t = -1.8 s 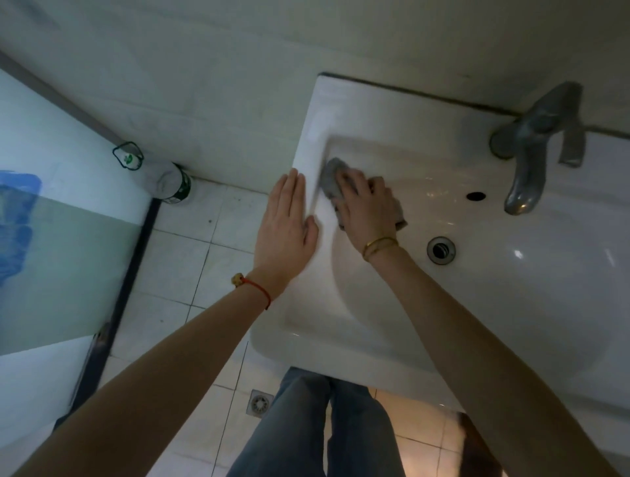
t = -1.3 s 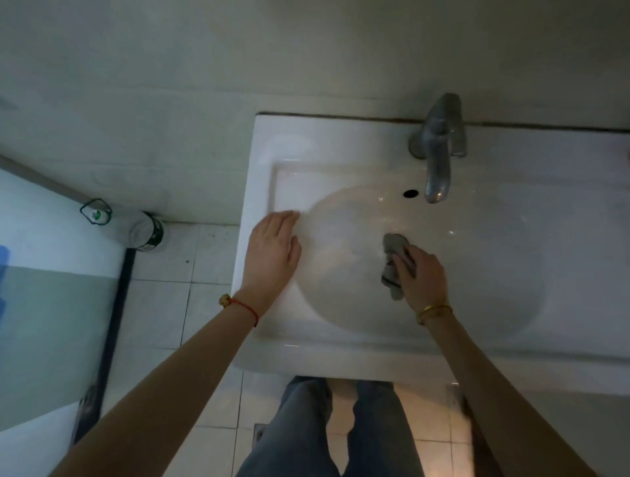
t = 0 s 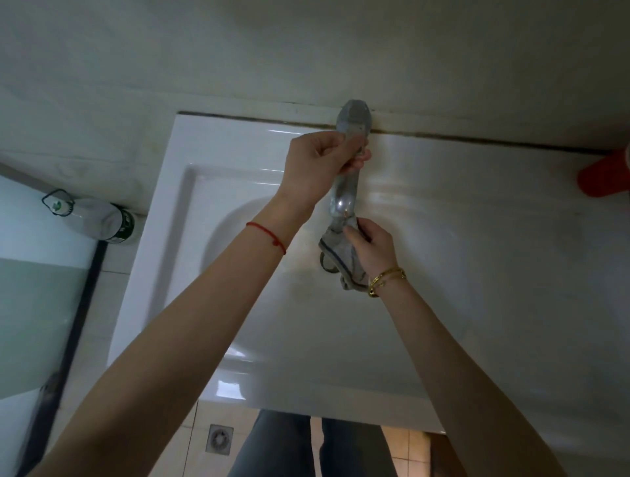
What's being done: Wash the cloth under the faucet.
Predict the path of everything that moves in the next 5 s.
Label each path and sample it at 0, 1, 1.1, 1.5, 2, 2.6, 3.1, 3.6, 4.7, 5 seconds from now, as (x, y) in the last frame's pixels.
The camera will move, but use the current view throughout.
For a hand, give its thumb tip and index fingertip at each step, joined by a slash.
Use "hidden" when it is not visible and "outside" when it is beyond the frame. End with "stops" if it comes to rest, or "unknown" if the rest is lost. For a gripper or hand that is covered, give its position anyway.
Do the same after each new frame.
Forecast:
grey cloth: (344, 256) (331, 245) (335, 247) (336, 246) (337, 245) (333, 248) (339, 246) (333, 244) (337, 231) (345, 239)
left hand: (356, 141)/(362, 153) (317, 225)/(323, 212) (327, 210)/(332, 219) (323, 211)/(330, 225) (323, 208)/(339, 215) (321, 217)/(328, 230) (340, 215)/(331, 204) (321, 210)/(329, 227) (320, 215)/(324, 227) (335, 215)/(334, 207)
right hand: (346, 230)/(342, 233) (330, 230)/(333, 223) (331, 223)/(327, 228) (350, 222)/(342, 236) (336, 220)/(336, 222) (356, 216)/(344, 237) (347, 217)/(331, 218) (354, 219)/(344, 237) (345, 219)/(338, 238) (359, 219)/(339, 223)

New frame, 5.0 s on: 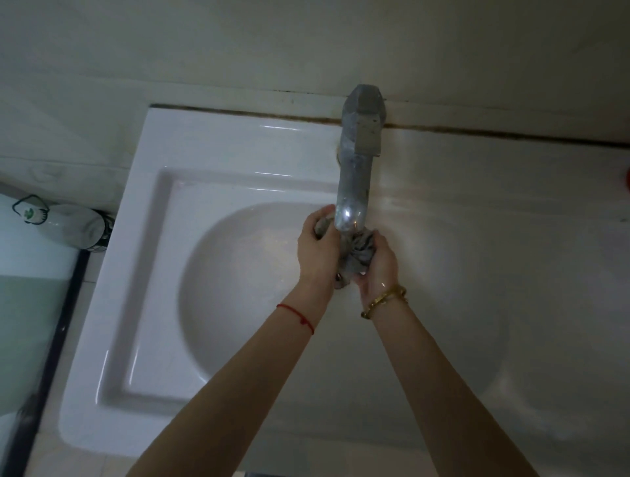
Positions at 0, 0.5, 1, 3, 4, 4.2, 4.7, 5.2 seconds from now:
grey cloth: (351, 254) (329, 237) (346, 261) (332, 265) (353, 285) (334, 261) (343, 301) (346, 315)
left hand: (340, 226)/(339, 215) (350, 224)/(347, 235) (324, 217)/(338, 233) (342, 246)/(338, 283) (365, 243)/(358, 280) (347, 236)/(347, 283) (324, 274)/(323, 287) (324, 291)/(324, 297)
right hand: (367, 229)/(344, 235) (356, 223)/(335, 243) (366, 240)/(351, 257) (349, 265)/(342, 280) (354, 250)/(352, 271) (347, 265)/(351, 281) (357, 275)/(354, 304) (360, 279)/(352, 310)

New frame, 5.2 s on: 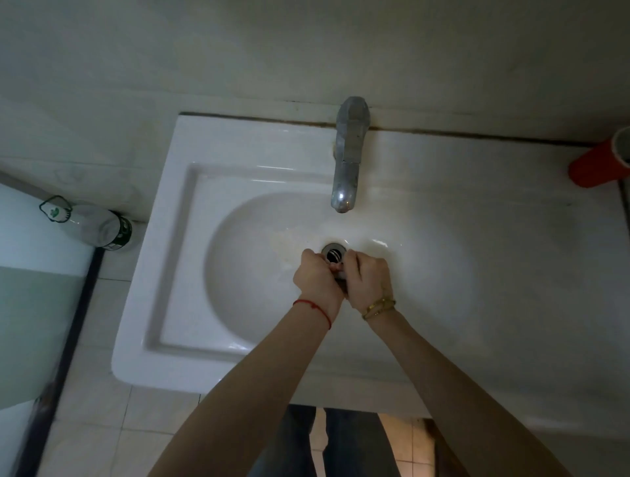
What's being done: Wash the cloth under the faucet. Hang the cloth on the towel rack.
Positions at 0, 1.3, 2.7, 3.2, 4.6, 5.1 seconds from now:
grey cloth: (341, 278) outside outside outside hidden hidden
left hand: (323, 260)/(323, 263) outside outside unknown
right hand: (351, 248)/(346, 276) (15, 400)/(6, 396) outside unknown

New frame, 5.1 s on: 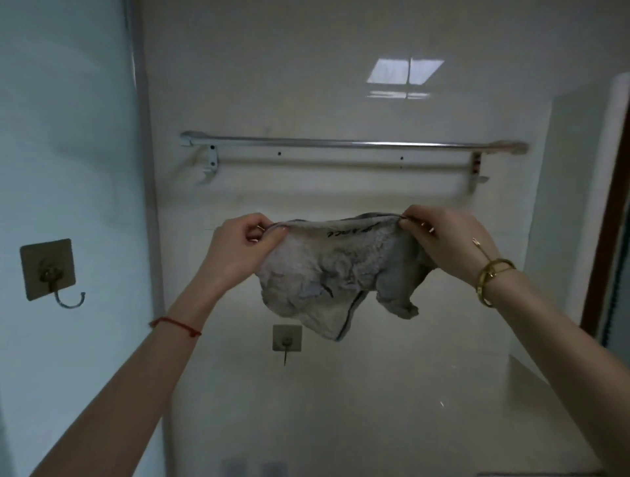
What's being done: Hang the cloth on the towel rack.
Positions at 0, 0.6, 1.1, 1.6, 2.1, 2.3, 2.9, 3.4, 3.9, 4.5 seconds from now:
grey cloth: (340, 266) (347, 195) (357, 73) (352, 101) (345, 130) (334, 147) (357, 190) stops
left hand: (284, 227)/(278, 237) (275, 87)/(283, 80) outside (302, 38)/(299, 27) (284, 104)/(285, 94) (287, 126)/(288, 118) (285, 172)/(286, 167) (277, 220)/(279, 214) (287, 209)/(279, 206) (270, 217)/(258, 217)
right hand: (404, 217)/(401, 222) (425, 66)/(419, 87) outside (426, 36)/(421, 44) (418, 103)/(422, 114) (406, 145)/(417, 130) (430, 156)/(431, 149) (421, 224)/(425, 220) (422, 216)/(433, 206) (423, 221)/(426, 207)

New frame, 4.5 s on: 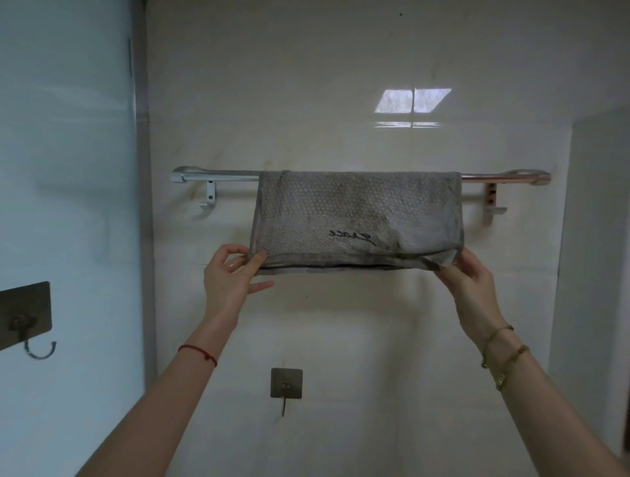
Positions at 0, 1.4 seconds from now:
left hand: (263, 255)/(251, 256) (265, 270)/(259, 262)
right hand: (433, 260)/(436, 243) (448, 263)/(445, 259)

